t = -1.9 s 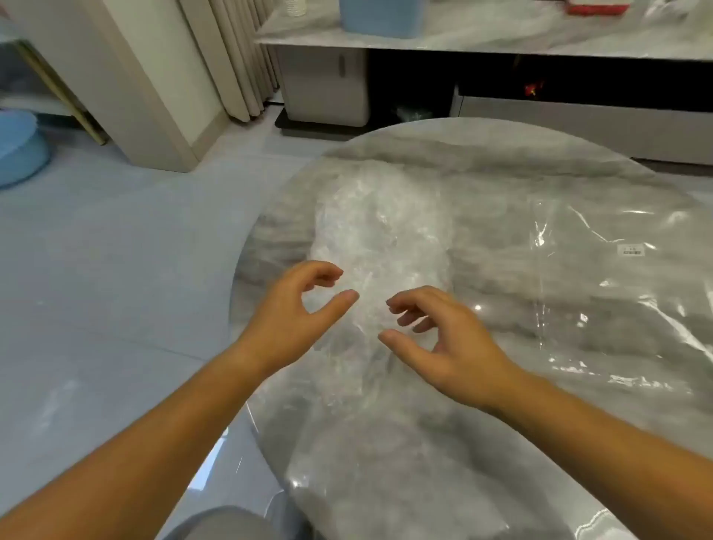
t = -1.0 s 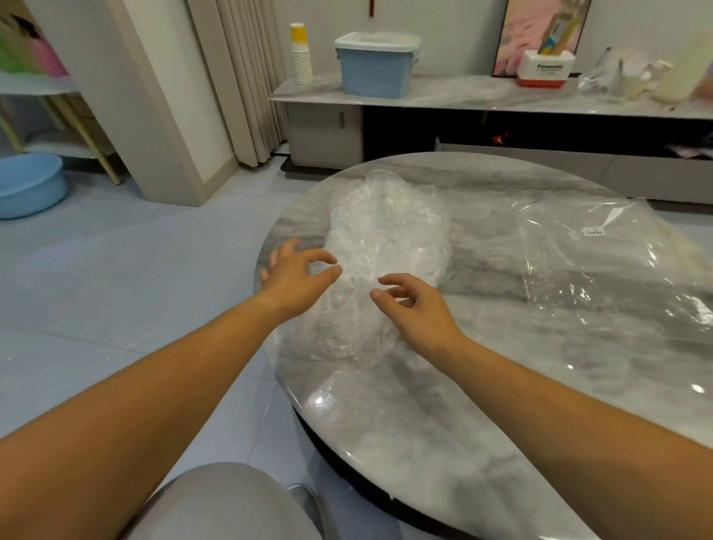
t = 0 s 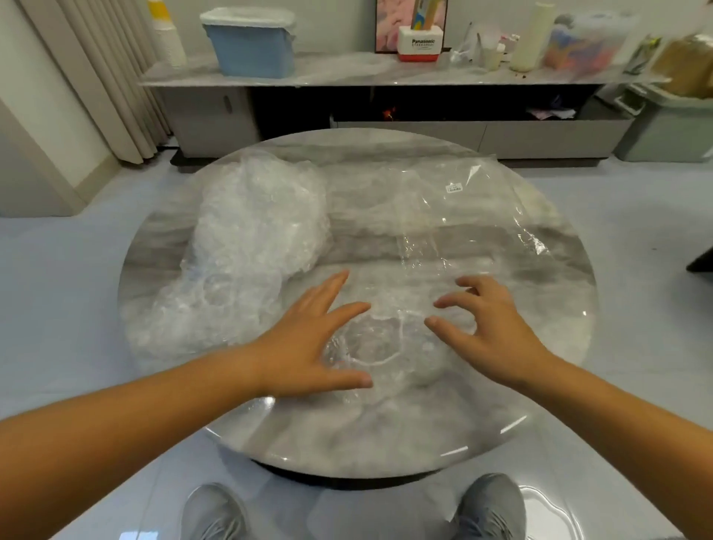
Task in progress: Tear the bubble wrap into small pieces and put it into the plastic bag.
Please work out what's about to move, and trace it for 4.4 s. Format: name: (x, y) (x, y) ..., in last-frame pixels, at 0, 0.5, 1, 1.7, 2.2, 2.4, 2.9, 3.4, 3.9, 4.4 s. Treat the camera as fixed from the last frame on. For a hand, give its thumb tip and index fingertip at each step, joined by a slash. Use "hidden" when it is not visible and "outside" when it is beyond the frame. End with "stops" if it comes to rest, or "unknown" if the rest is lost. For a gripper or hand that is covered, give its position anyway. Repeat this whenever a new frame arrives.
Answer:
small clear plastic wrap piece: (384, 347) (379, 349) (368, 342) (376, 339) (376, 351) (374, 349) (365, 354) (347, 365) (338, 366) (380, 353)
left hand: (372, 381)/(375, 306) (358, 388)/(357, 385) (342, 338)/(341, 350) (372, 326)/(351, 290) (351, 289)/(363, 318) (339, 293)/(351, 328) (350, 350)/(333, 370) (345, 342)/(333, 352) (330, 341)/(321, 348) (352, 311)/(371, 341)
right hand: (427, 322)/(430, 315) (395, 400)/(392, 379) (395, 345)/(404, 356) (390, 314)/(395, 305) (404, 294)/(398, 305) (408, 291)/(402, 321) (390, 325)/(404, 358) (370, 375)/(360, 364) (361, 397)/(346, 362) (390, 370)/(386, 360)

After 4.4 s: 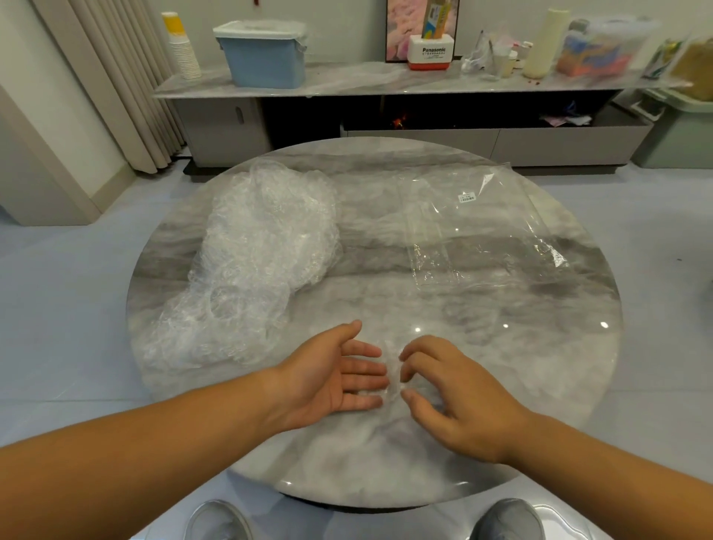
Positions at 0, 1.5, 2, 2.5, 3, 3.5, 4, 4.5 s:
small clear plastic wrap piece: (391, 373) (382, 370) (385, 389) (387, 382) (398, 362) (494, 243) (475, 274) (476, 280)
clear plastic bag with label: (481, 228) (481, 228) (481, 228) (481, 228) (481, 228) (481, 228) (487, 221) (510, 230)
left hand: (362, 327)/(382, 358) (371, 321)/(391, 348) (361, 321)/(376, 364) (365, 331)/(370, 377) (398, 325)/(389, 337) (441, 264)/(449, 261) (451, 301)/(441, 288) (453, 287)/(448, 266)
right hand: (402, 392)/(397, 380) (401, 345)/(385, 355) (392, 344)/(377, 342) (384, 351)/(389, 370) (396, 343)/(395, 352) (543, 215)/(499, 240) (515, 241)/(478, 273) (511, 247)/(476, 278)

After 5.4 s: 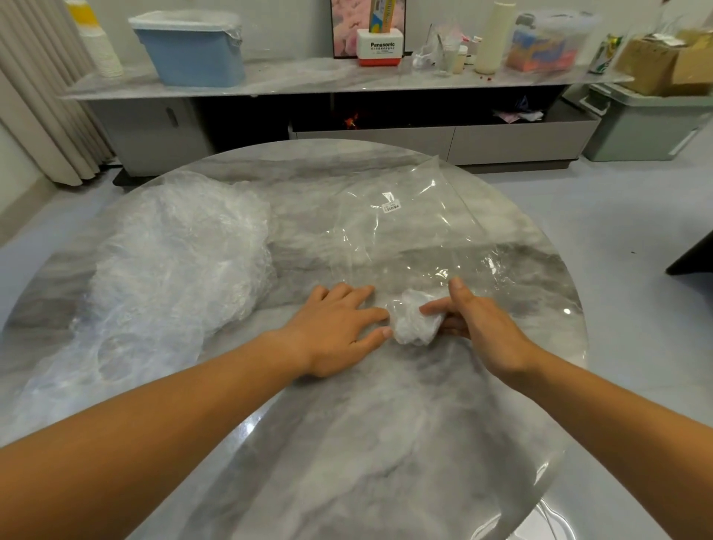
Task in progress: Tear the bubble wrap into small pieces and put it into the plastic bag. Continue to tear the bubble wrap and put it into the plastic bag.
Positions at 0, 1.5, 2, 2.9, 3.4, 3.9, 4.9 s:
small clear plastic wrap piece: (414, 317) (420, 274) (383, 267) (402, 270) stops
small clear plastic wrap piece: hidden hidden hidden hidden (91, 386) (116, 394) (292, 470)
clear plastic bag with label: (414, 236) (404, 243) (402, 239) (400, 248) (398, 255) stops
left hand: (387, 329)/(392, 314) (399, 349)/(395, 318) (401, 344)/(399, 290) (368, 361)/(370, 312) (140, 429)/(159, 414) (170, 462)/(185, 388) (192, 451)/(198, 369)
right hand: (453, 272)/(418, 311) (480, 237)/(427, 270) (443, 224)/(391, 261) (451, 291)/(444, 304) (226, 411)/(248, 432) (203, 377)/(197, 372) (333, 415)/(330, 435)

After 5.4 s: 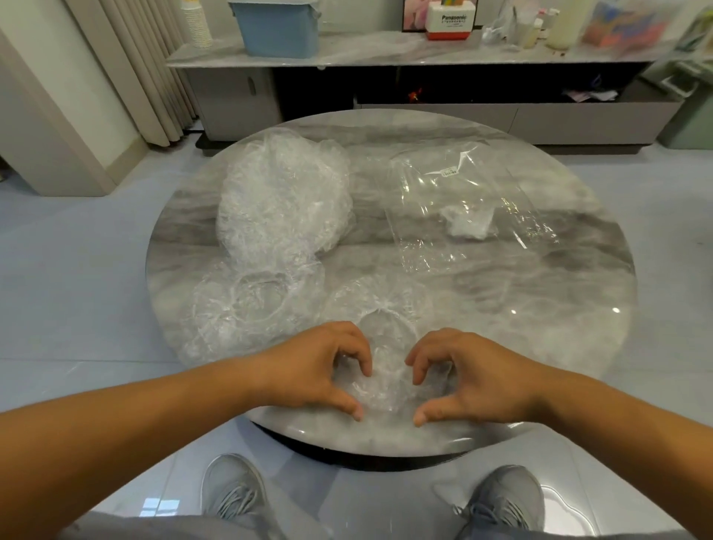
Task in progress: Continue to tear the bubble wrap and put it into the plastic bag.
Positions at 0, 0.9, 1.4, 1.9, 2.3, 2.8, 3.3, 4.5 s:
small clear plastic wrap piece: (384, 343) (376, 331) (379, 332) (380, 346) (374, 352) (363, 357) (375, 349) (392, 347)
left hand: (366, 416)/(369, 379) (348, 346)/(342, 314) (372, 313)/(340, 286) (361, 307)/(349, 322) (370, 348)/(337, 325) (357, 341)/(331, 335) (373, 328)/(368, 329) (378, 309)/(392, 321)
right hand: (412, 422)/(413, 385) (405, 340)/(422, 330) (391, 298)/(402, 285) (401, 311)/(419, 351) (392, 319)/(396, 325) (389, 379)/(382, 376) (391, 387)/(372, 367) (401, 334)/(385, 338)

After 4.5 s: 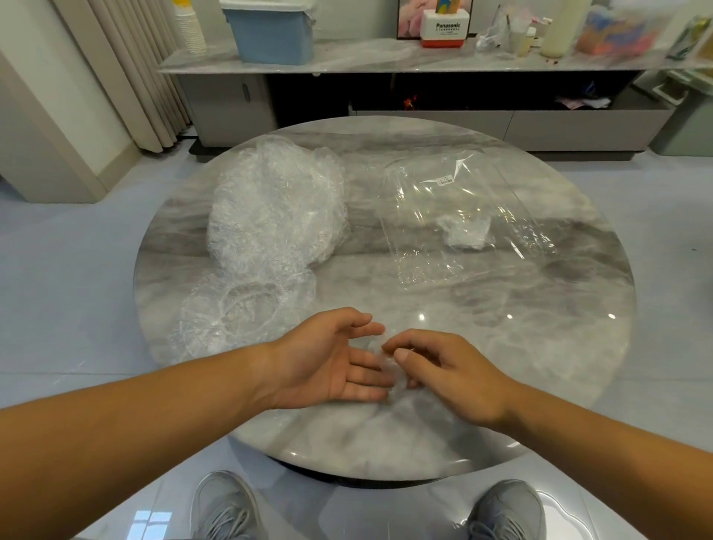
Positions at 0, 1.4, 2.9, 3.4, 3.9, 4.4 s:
small clear plastic wrap piece: (389, 365) (407, 329) (464, 274) (465, 281) (473, 268) (465, 284)
clear plastic bag with label: (462, 217) (462, 217) (471, 214) (474, 214) stops
left hand: (374, 325)/(388, 336) (398, 302)/(391, 311) (440, 302)/(432, 272) (440, 302)/(441, 278) (444, 299)/(440, 275) (447, 297)/(438, 256)
right hand: (398, 352)/(381, 355) (401, 310)/(421, 312) (489, 251)/(469, 276) (496, 247)/(468, 276) (511, 243)/(480, 271) (503, 247)/(471, 283)

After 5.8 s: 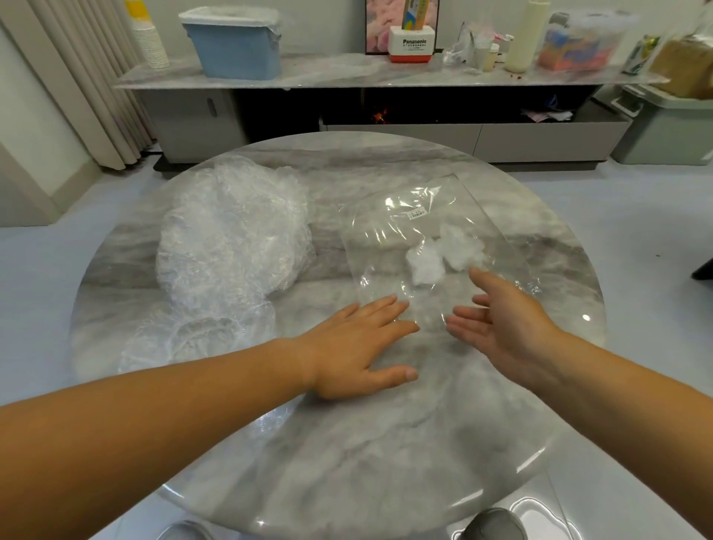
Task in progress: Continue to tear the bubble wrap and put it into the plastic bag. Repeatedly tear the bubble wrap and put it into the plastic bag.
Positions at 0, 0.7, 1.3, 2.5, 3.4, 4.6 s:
small clear plastic wrap piece: (206, 336) (228, 354) (302, 334) (337, 399) (340, 408) (342, 414)
left hand: (412, 370)/(416, 320) (173, 331)/(178, 354) (250, 368)/(263, 330) (316, 481)/(314, 453) (318, 462)/(316, 411) (314, 391)/(321, 378)
right hand: (465, 271)/(462, 294) (258, 303)/(251, 333) (370, 287)/(345, 325) (335, 490)/(342, 438) (352, 398)/(359, 417) (355, 370)/(366, 348)

